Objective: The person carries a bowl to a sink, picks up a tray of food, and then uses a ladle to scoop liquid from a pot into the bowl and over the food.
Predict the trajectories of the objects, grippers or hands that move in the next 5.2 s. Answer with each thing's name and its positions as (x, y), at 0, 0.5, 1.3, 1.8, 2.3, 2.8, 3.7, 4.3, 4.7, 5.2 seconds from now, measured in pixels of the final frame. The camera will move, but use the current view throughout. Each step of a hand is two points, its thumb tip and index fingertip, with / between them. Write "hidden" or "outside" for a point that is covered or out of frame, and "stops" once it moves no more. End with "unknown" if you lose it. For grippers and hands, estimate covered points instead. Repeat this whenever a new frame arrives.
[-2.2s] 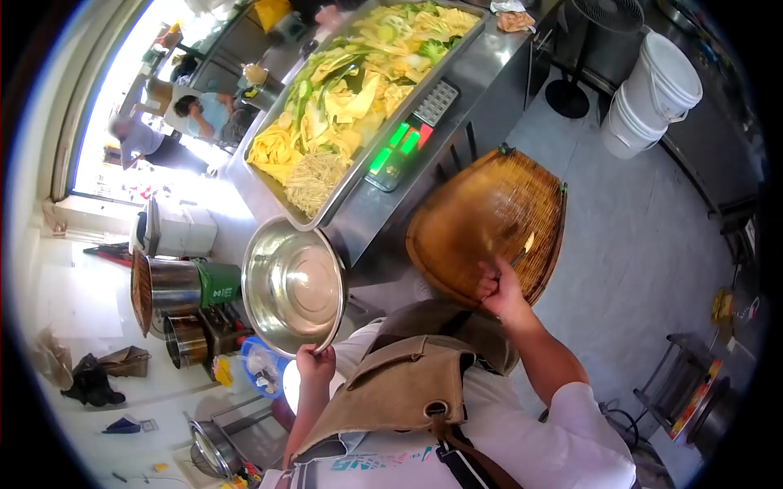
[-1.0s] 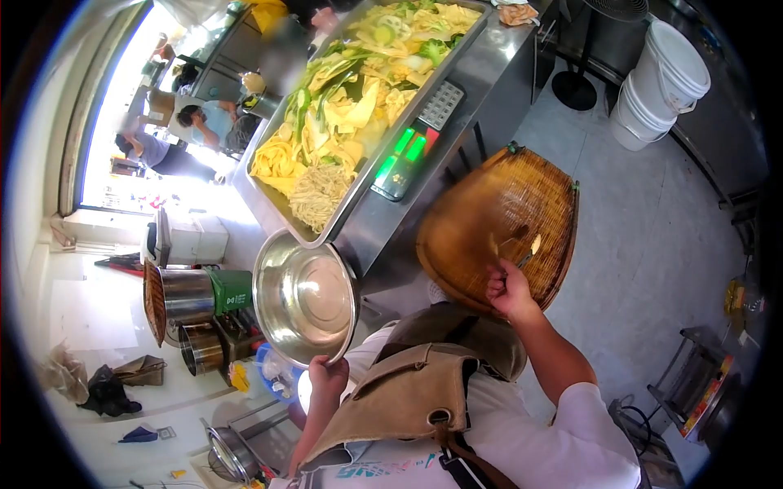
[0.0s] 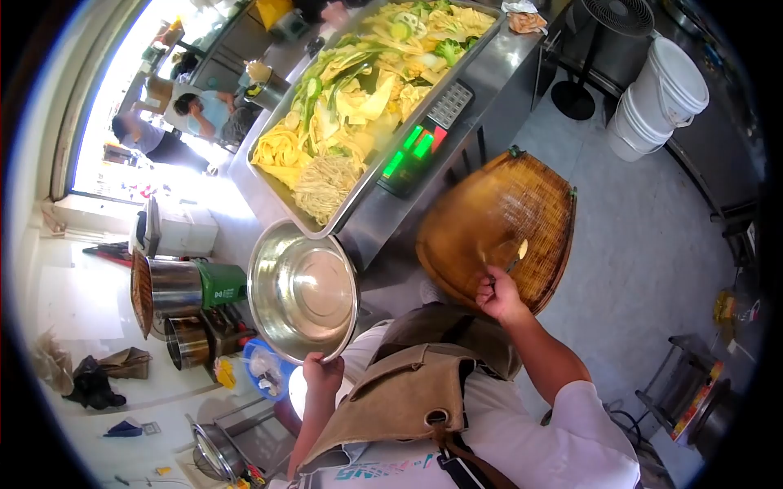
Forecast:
large steel bowl: (303, 291) (303, 292) (314, 331) (319, 437) outside outside outside outside outside hidden
yellow-tipped tongs: (509, 264) (507, 262) (498, 267) (349, 415) outside outside outside outside hidden hidden
left hand: (320, 354)/(323, 347) (319, 355)/(323, 348) (333, 390)/(329, 371) (342, 480)/(343, 470) outside outside outside outside outside outside
right hand: (491, 265)/(484, 275) (487, 263)/(481, 272) (480, 273)/(476, 283) (368, 446)/(362, 432) outside outside outside outside outside outside

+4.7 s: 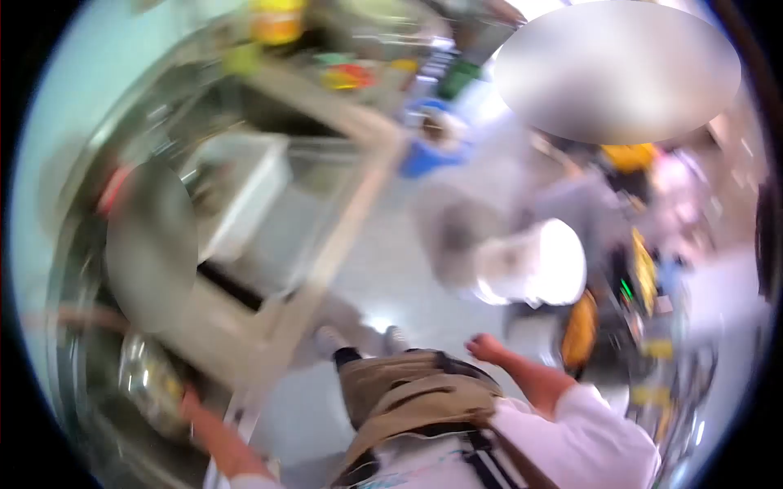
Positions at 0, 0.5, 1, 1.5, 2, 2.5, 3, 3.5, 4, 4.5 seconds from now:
left hand: (181, 366)/(171, 359) (381, 364)/(375, 354) (426, 378)/(411, 372) (514, 377)/(501, 378) (580, 334)/(575, 334) (592, 318)/(586, 319) (612, 273)/(608, 270) (609, 279)/(605, 277) (614, 274)/(611, 272) (643, 249)/(640, 247)
right hand: (467, 346)/(473, 353) (479, 382)/(479, 388) (499, 421)/(489, 425) (514, 403)/(506, 408) (558, 413)/(552, 415) (572, 359)/(568, 360) (574, 349)/(570, 353) (585, 342)/(580, 346) (596, 344)/(592, 347) (645, 313)/(643, 309)

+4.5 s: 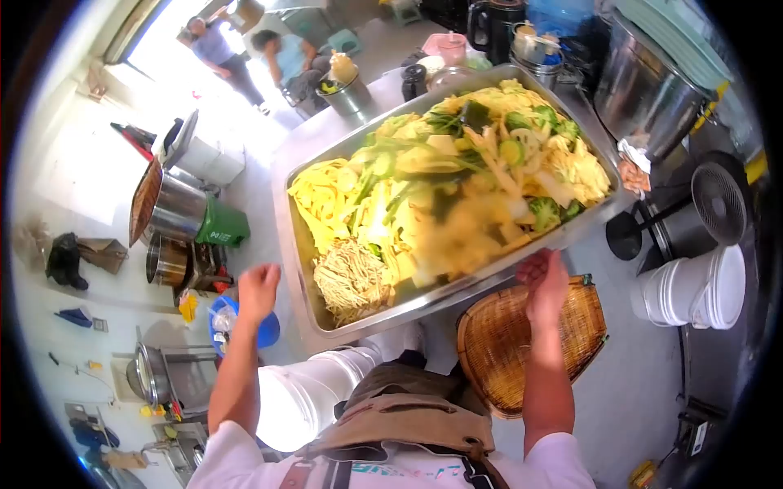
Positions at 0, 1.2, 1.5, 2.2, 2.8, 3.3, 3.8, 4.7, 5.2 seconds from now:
steel tray of vegetables and noodles: (440, 196) (422, 221) (425, 201) (320, 284) (337, 275) (351, 268) (377, 235) (372, 231) (397, 217)
digital weighing scale: (457, 275) (457, 275) (457, 275) (457, 275) (457, 275) (474, 209) (526, 200) (551, 164) (551, 164)
left hand: (276, 269)/(274, 273) (361, 154)/(362, 153) (304, 170)/(313, 173) (236, 308)/(242, 317) (263, 299)/(275, 298) (274, 292)/(287, 289) (293, 258)/(306, 259) (298, 263)/(314, 266) (332, 294)/(320, 265)
right hand: (556, 252)/(537, 253) (570, 225)/(560, 220) (547, 187)/(547, 183) (362, 193)/(371, 212) (415, 208)/(417, 194) (551, 191)/(553, 196) (594, 167)/(592, 166) (622, 210)/(616, 219) (548, 260)/(532, 280)

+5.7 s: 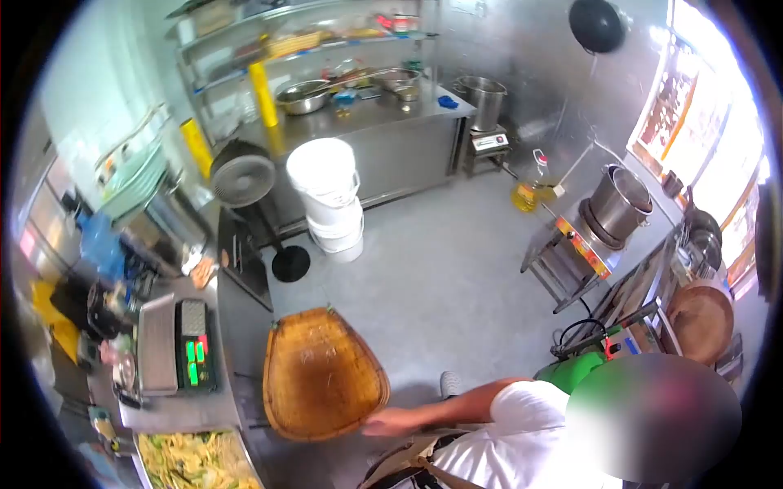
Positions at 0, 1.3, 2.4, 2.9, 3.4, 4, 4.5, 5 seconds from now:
wooden-handled ladle: (346, 83) (346, 83) (346, 83) (346, 83) (324, 67) (335, 57) (358, 48) (388, 73)
steel ladle with red ribbon and wire strainer: (336, 87) (336, 87) (333, 78) (331, 81) (317, 91) (311, 86) (318, 86) (307, 85)
left hand: (182, 442)/(175, 444) (467, 109)/(459, 111) (368, 47)/(368, 55) (363, 38)/(361, 40) (355, 47)/(355, 49) (353, 39)/(352, 40) (357, 43)/(357, 45) (353, 49)/(353, 52)
right hand: (338, 404)/(345, 402) (508, 201)/(509, 206) (425, 53)/(422, 54) (386, 33)/(384, 36) (357, 45)/(355, 49) (364, 44)/(366, 47) (392, 35)/(392, 37) (435, 52)/(429, 55)

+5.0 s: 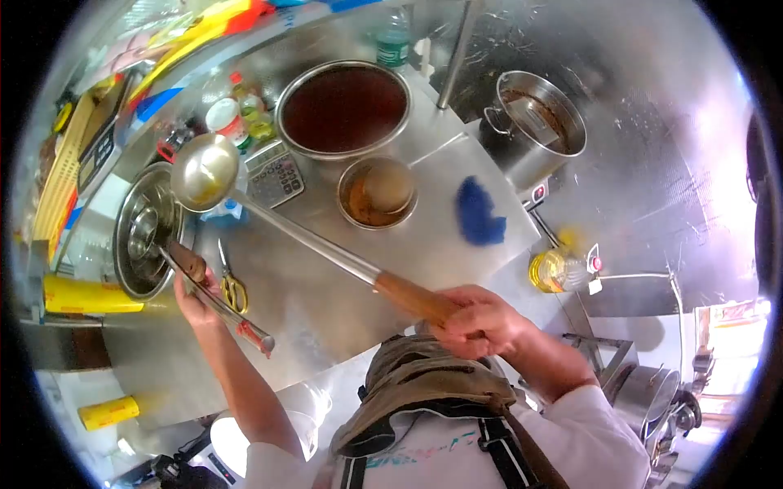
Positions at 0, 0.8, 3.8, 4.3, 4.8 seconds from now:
wooden-handled ladle: (312, 241) (588, 355) hidden hidden (643, 463)
steel ladle with red ribbon and wire strainer: (186, 271) hidden hidden hidden (176, 245)
left hand: (178, 273)/(188, 260) (609, 399)/(608, 392) unknown
right hand: (453, 329)/(422, 317) (609, 447)/(601, 435) unknown

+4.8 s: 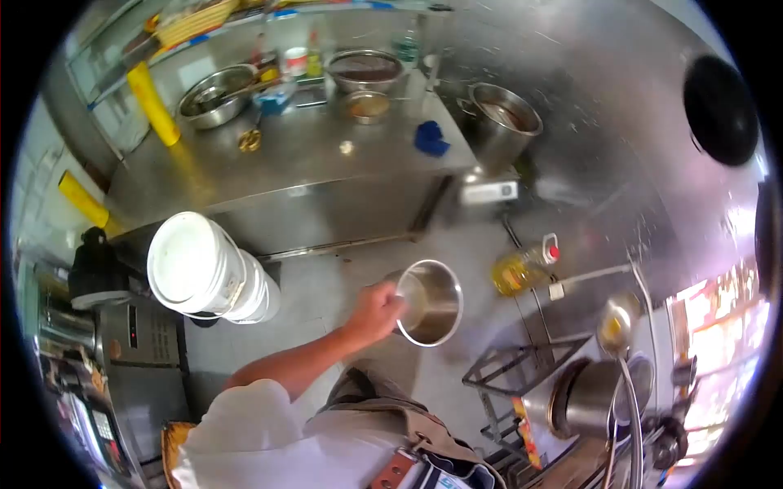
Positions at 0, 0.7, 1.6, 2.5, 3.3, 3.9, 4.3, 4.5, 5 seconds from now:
wooden-handled ladle: (629, 385) (338, 108) (212, 57) (219, 94) stops
small steel pot: (427, 302) (224, 231) (173, 303) (131, 326) (148, 443) (124, 448) (121, 435) (124, 428) (158, 417)
crumpled white cloth: hidden hidden (93, 354) (93, 354) (93, 354) (78, 371) (89, 404) (114, 428) hidden
left hand: (403, 301)/(393, 307) (209, 256)/(212, 259) (170, 328)/(174, 332) (133, 349)/(134, 353) (158, 461)/(161, 464) (135, 463)/(137, 465) (131, 453)/(134, 460) (132, 443)/(136, 450) (152, 430)/(156, 434)
right hand: (648, 484)/(640, 474) (405, 51)/(395, 62) (220, 20)/(225, 23) (211, 70)/(219, 77) (91, 365)/(93, 361) (76, 364)/(77, 364) (92, 398)/(91, 396) (120, 424)/(117, 422) (170, 428)/(170, 424)

